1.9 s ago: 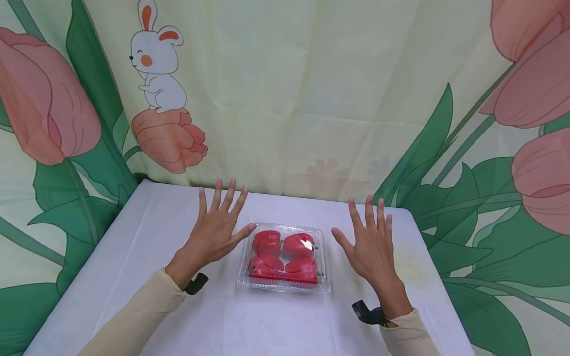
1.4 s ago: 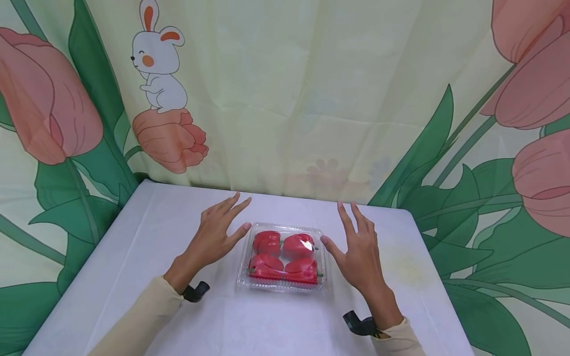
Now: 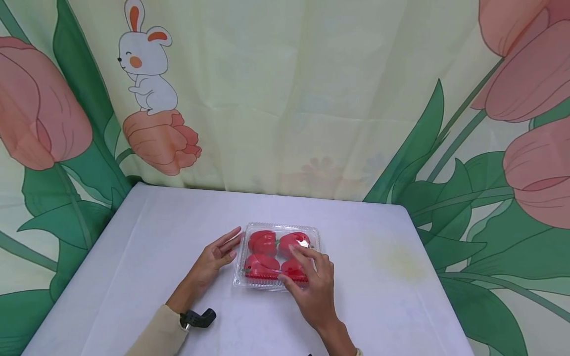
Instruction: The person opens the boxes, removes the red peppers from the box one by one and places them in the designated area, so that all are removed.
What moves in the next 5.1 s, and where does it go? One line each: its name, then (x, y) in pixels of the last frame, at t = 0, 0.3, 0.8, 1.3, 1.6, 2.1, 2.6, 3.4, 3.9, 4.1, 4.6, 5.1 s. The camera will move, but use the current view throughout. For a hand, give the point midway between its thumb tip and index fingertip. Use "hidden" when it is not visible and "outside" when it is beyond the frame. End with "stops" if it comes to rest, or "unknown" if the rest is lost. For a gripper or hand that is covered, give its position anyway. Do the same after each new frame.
left hand: (241, 242) (240, 243) (241, 245) (242, 245) (242, 245) (243, 248) (244, 249) stops
right hand: (287, 263) (268, 280) (258, 293) (260, 289) (260, 288) (261, 283) (263, 276) (270, 257) (272, 248) (272, 246) (270, 240) (268, 224)

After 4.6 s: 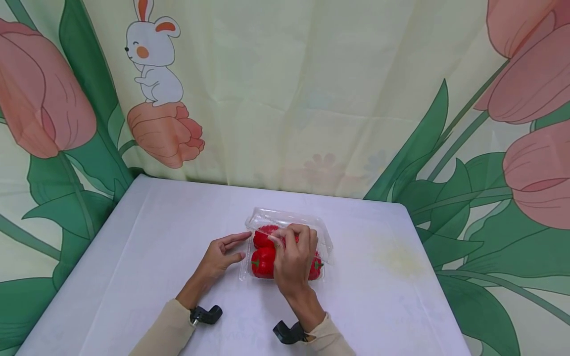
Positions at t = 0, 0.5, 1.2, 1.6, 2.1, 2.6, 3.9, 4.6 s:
right hand: (275, 234) (273, 218) (276, 206) (294, 192) (317, 183) (331, 178) (326, 196) (323, 202)

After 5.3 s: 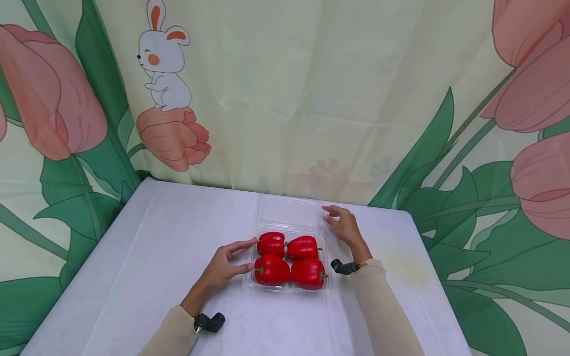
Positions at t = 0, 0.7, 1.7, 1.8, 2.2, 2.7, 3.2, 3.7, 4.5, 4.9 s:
red bell pepper: (307, 273) (307, 273) (307, 273) (307, 273) (308, 271) (309, 269) (311, 265) (321, 258) (338, 247) (348, 242)
right hand: (326, 212) (329, 212) (315, 266) (313, 268) (310, 273) (312, 271) (317, 267) (327, 259) (347, 248) (358, 243)

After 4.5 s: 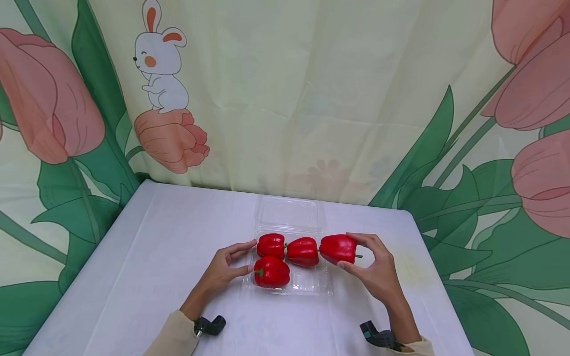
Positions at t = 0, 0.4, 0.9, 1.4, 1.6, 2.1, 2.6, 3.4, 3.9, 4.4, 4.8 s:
red bell pepper: (338, 248) (348, 243) (351, 245) stops
right hand: (347, 249) (357, 243) (360, 244) (359, 245) (360, 245) (360, 246) (362, 243) (350, 239) (339, 243) (322, 247) (313, 249)

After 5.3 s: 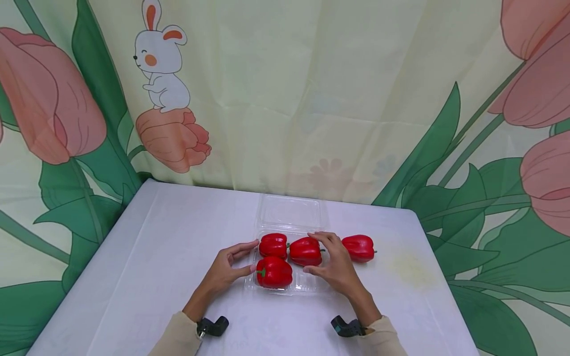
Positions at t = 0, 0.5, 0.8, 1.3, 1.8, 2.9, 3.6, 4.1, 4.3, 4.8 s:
red bell pepper: (305, 251) (305, 251) (305, 252) (307, 250) (311, 250) (325, 251) (339, 254) (348, 256) (350, 258) (360, 263)
right hand: (309, 252) (308, 252) (308, 252) (311, 250) (315, 250) (330, 250) (345, 253) (354, 256) (358, 258) (366, 262)

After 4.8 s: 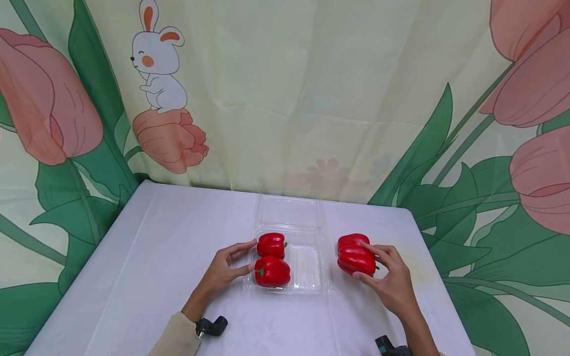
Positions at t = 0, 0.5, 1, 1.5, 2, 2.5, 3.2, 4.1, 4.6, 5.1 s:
red bell pepper: (356, 261) (360, 268) (360, 271) (358, 273) (357, 275) stops
right hand: (363, 260) (367, 266) (367, 269) (365, 271) (364, 273) (362, 274) (363, 266) (341, 265) (314, 269) (292, 273)

